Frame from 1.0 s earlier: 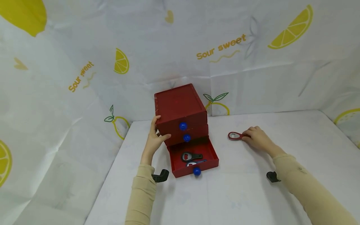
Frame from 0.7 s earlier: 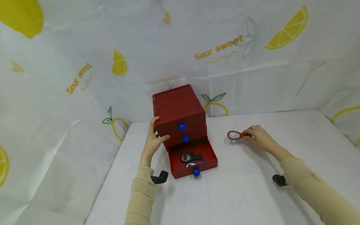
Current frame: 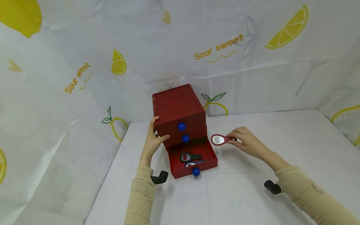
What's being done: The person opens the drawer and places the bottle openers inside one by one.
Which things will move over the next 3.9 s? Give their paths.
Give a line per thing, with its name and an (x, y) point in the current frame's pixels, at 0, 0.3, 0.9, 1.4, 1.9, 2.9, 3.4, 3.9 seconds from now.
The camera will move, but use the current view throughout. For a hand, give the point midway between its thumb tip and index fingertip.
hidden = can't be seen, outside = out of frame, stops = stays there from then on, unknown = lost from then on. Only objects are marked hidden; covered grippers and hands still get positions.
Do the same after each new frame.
red bottle opener: (222, 139) (209, 146) (193, 153) (191, 156) (191, 157) (192, 157) (192, 157) hidden
red drawer with blue knob: (193, 161) (193, 161) (193, 161) (193, 161) (193, 161) (193, 161) (193, 161) (190, 154)
right hand: (233, 142) (220, 147) (203, 154) (200, 156) (199, 155) (202, 172) (198, 177) (194, 164)

